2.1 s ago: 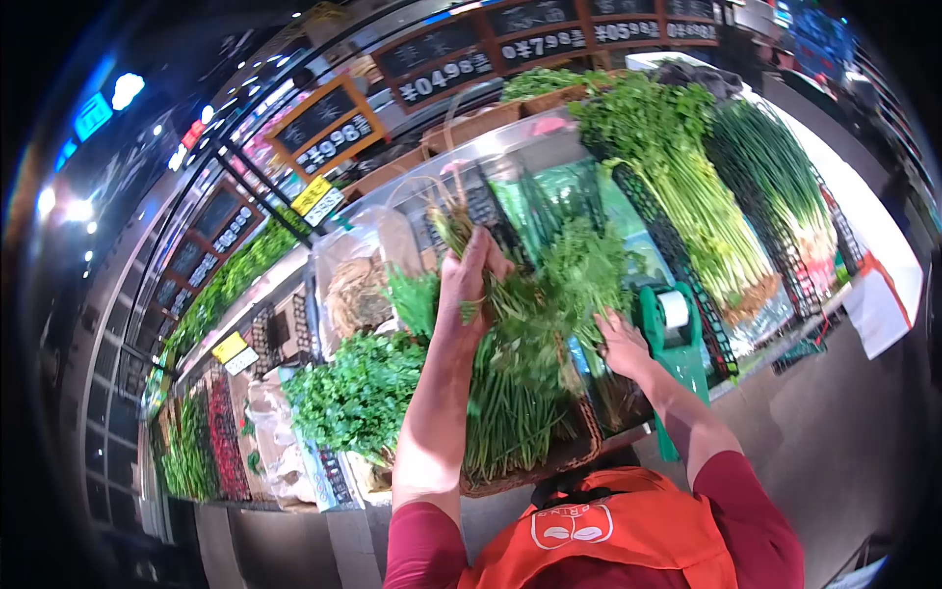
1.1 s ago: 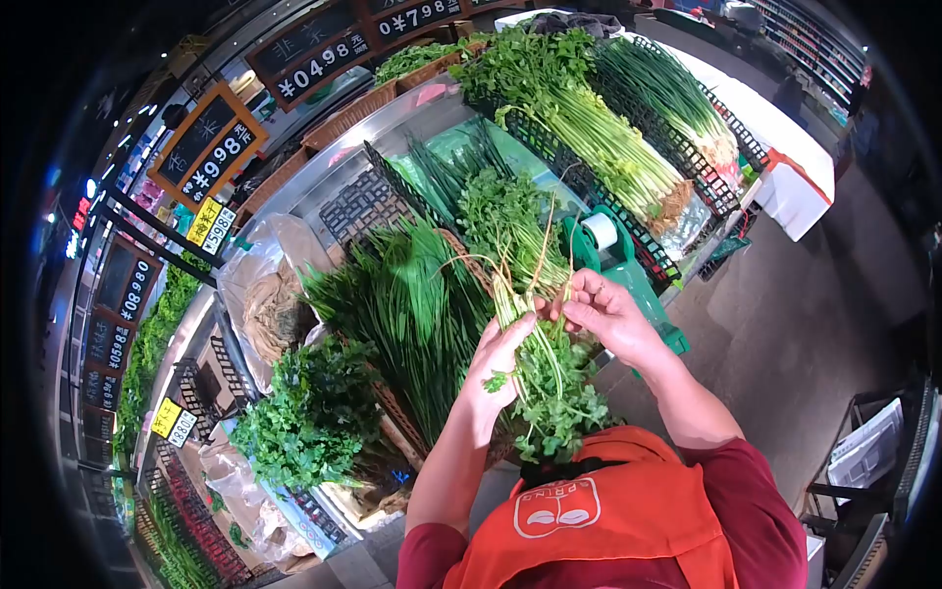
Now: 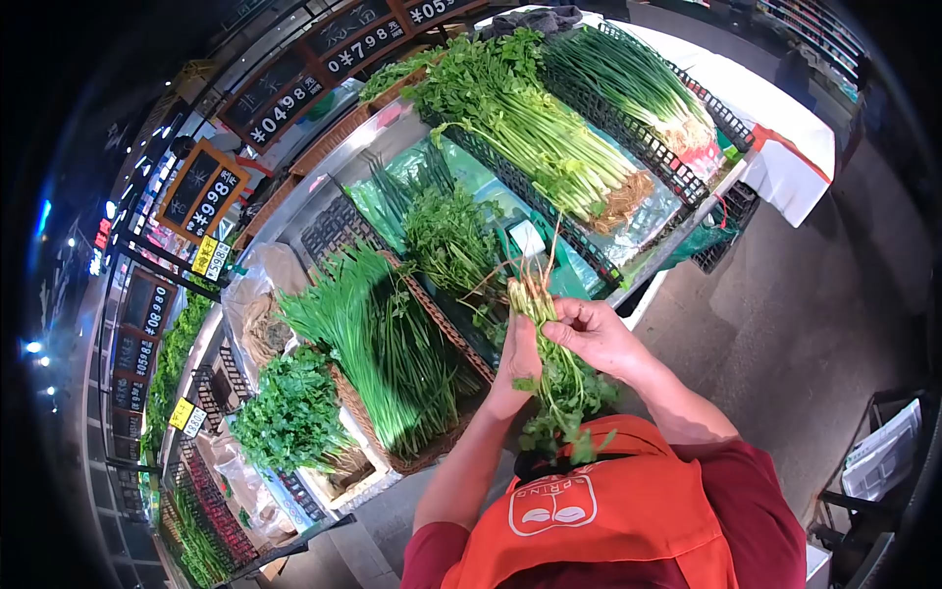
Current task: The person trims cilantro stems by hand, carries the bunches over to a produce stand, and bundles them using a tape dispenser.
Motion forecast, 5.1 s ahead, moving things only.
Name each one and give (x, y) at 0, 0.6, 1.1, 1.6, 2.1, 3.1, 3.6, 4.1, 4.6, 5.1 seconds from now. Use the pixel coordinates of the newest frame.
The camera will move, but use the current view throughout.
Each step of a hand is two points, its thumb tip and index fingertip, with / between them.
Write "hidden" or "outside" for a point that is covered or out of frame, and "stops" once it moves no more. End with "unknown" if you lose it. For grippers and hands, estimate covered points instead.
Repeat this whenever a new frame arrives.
cilantro bunch with roots: (553, 361) (560, 351) (566, 352) (533, 344) (473, 354) (679, 354) (505, 376) (511, 383) (531, 357) (539, 358)
left hand: (532, 315)/(538, 283) (542, 323)/(541, 292) (532, 313)/(531, 295) (458, 301)/(484, 284) (407, 308)/(409, 299) (454, 291)/(456, 277) (488, 354)/(489, 314) (482, 353)/(492, 330) (427, 341)/(436, 336) (461, 328)/(464, 318)
right hand: (546, 329)/(541, 328) (566, 310)/(563, 309) (594, 290)/(590, 285) (749, 244)/(736, 248) (763, 228)/(751, 223) (722, 304)/(721, 291) (497, 347)/(492, 339) (506, 350)/(493, 337) (565, 295)/(559, 291) (575, 295)/(566, 289)

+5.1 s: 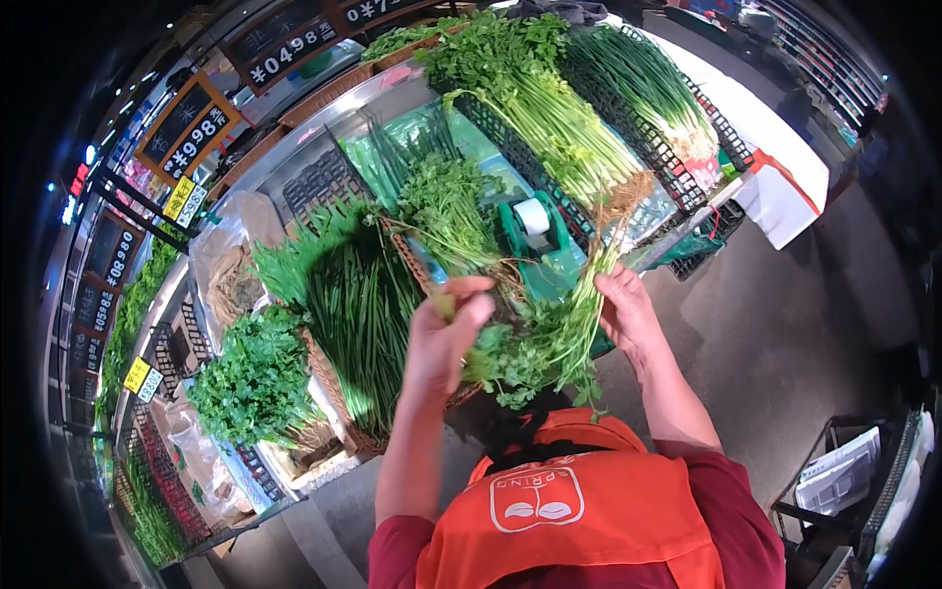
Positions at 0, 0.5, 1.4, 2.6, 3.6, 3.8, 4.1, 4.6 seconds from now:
cilantro bunch with roots: (559, 336) (568, 337) (583, 339) (583, 343) (588, 343) (603, 344) (644, 348) (708, 436)
left hand: (484, 294)/(485, 285) (562, 294)/(558, 291) (579, 288)/(571, 287) (570, 299)/(569, 301) (579, 300)/(575, 295) (591, 307)/(588, 295) (631, 315)/(625, 304) (651, 301)/(652, 299)
right hand: (599, 276)/(588, 269) (577, 314)/(571, 294) (593, 322)/(599, 318) (597, 320)/(587, 307) (595, 318)/(592, 306) (611, 324)/(604, 312) (648, 339)/(639, 319) (743, 414)/(734, 401)

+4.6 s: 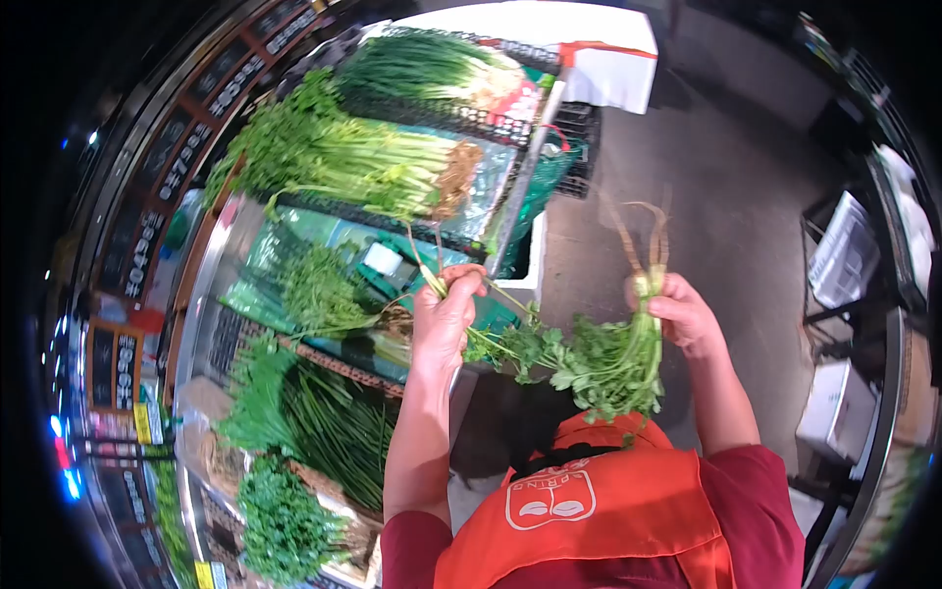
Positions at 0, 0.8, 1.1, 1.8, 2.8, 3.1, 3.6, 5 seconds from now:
cilantro bunch with roots: (624, 350) (790, 552) outside outside hidden hidden hidden hidden
left hand: (476, 274)/(480, 270) (810, 423)/(807, 419) (844, 526)/(842, 524) (838, 586)/(837, 587) unknown
right hand: (650, 304)/(636, 297) (812, 550)/(813, 540) outside outside unknown

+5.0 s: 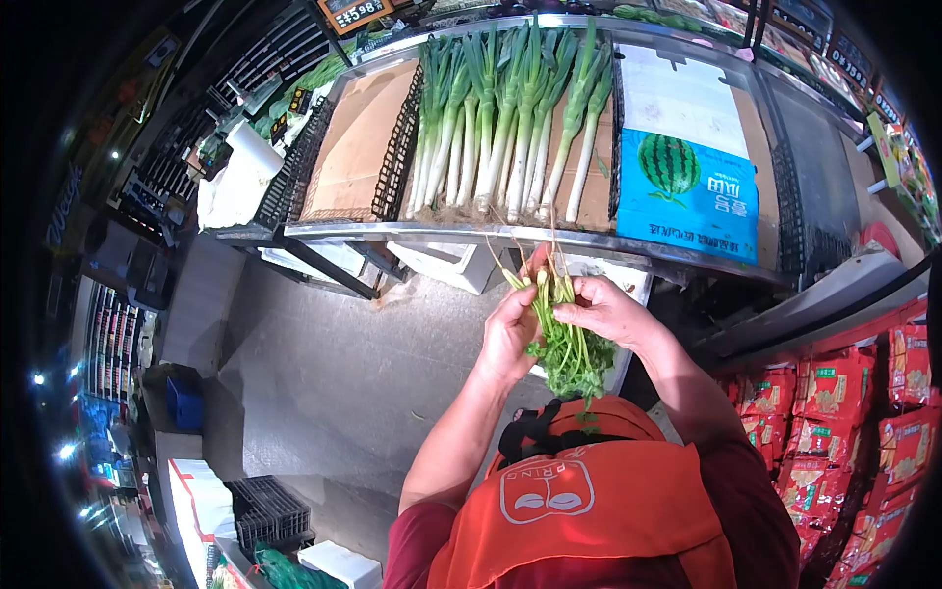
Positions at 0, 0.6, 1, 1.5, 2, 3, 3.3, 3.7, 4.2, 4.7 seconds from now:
cilantro bunch with roots: (565, 331) (560, 336) (564, 330) (570, 325) (578, 321) (605, 329) (598, 333) (571, 380) (451, 529) outside
left hand: (529, 283)/(542, 250) (512, 281)/(523, 257) (555, 296)/(557, 285) (552, 283)/(558, 269) (566, 282)/(574, 269) (595, 291)/(602, 278) (578, 297)/(584, 285) (553, 341)/(558, 327) (398, 521)/(408, 502) outside
right hand: (553, 310)/(543, 303) (558, 305)/(542, 297) (552, 307)/(540, 292) (564, 295)/(559, 272) (578, 298)/(571, 272) (602, 299)/(598, 271) (595, 308)/(591, 289) (568, 357)/(556, 332) (454, 533)/(449, 509) outside

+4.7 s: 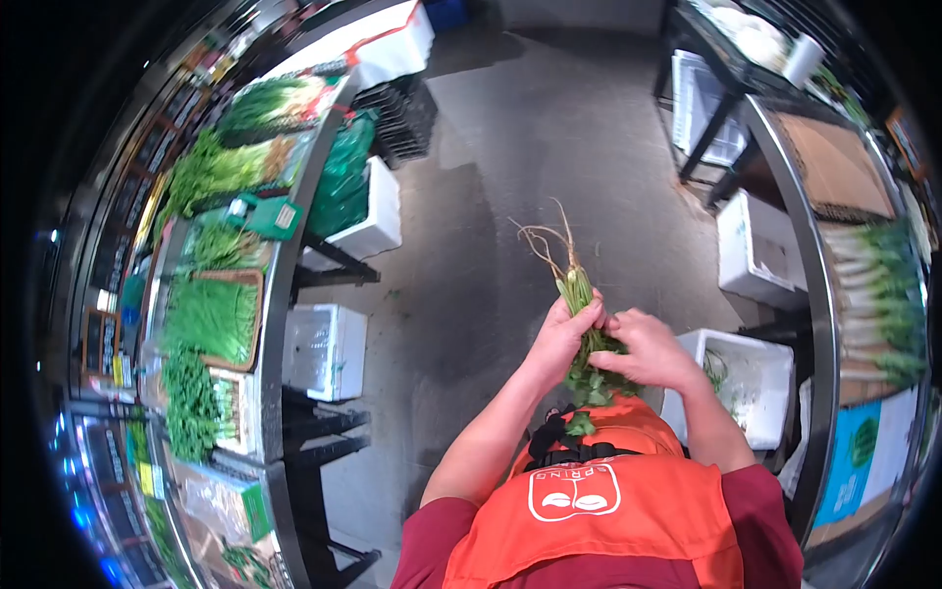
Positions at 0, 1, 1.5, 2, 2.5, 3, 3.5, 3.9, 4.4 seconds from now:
cilantro bunch with roots: (589, 336) (321, 344) (277, 305) (239, 253) (239, 251) (246, 232) (255, 212) (266, 229) (270, 230)
left hand: (599, 303)/(600, 298) (312, 331)/(318, 316) (269, 287)/(278, 277) (233, 249)/(242, 246) (232, 244)/(241, 243) (243, 222)/(250, 222) (261, 202)/(265, 201) (275, 218)/(275, 210) (283, 224)/(276, 214)
right hand: (597, 360)/(607, 337) (297, 329)/(302, 326) (262, 287)/(264, 281) (267, 205)/(263, 202) (269, 212)/(260, 217) (269, 203)/(259, 203) (271, 196)/(262, 198) (272, 207)/(275, 205) (275, 212)/(282, 210)

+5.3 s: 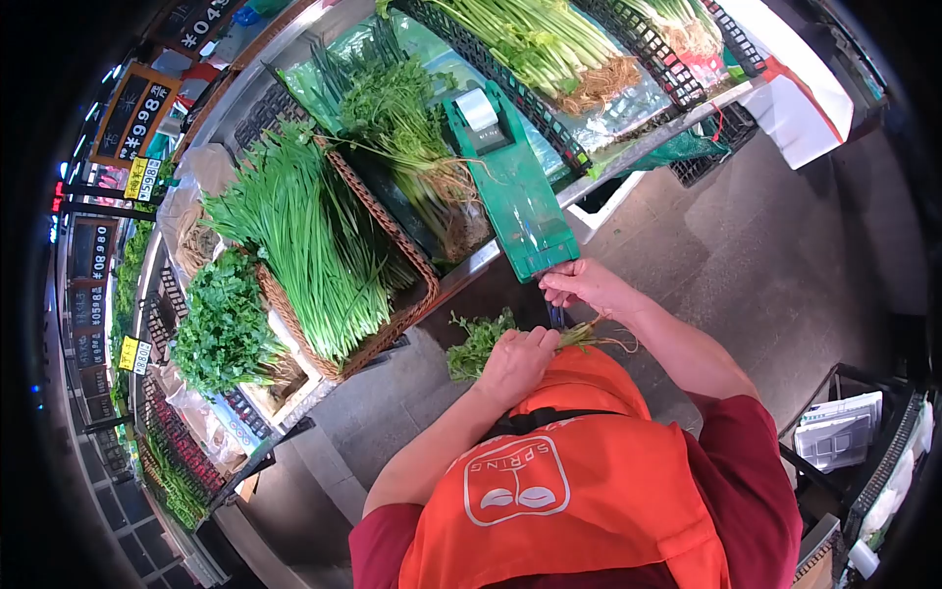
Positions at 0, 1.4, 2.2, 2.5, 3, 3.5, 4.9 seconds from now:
cilantro bunch with roots: (523, 343) (540, 326) (534, 322) (487, 343) (302, 389) (229, 368) (240, 336)
left hand: (552, 355)/(547, 346) (533, 303)/(542, 291) (544, 322)/(509, 266) (487, 333)/(474, 276) (327, 409)/(341, 395) (248, 390)/(239, 383) (271, 348)/(263, 348)
right hand: (547, 278)/(543, 287) (581, 331)/(563, 317) (549, 318)/(533, 299) (493, 340)/(482, 307) (332, 435)/(322, 437) (325, 371)/(308, 359) (349, 369)/(341, 364)

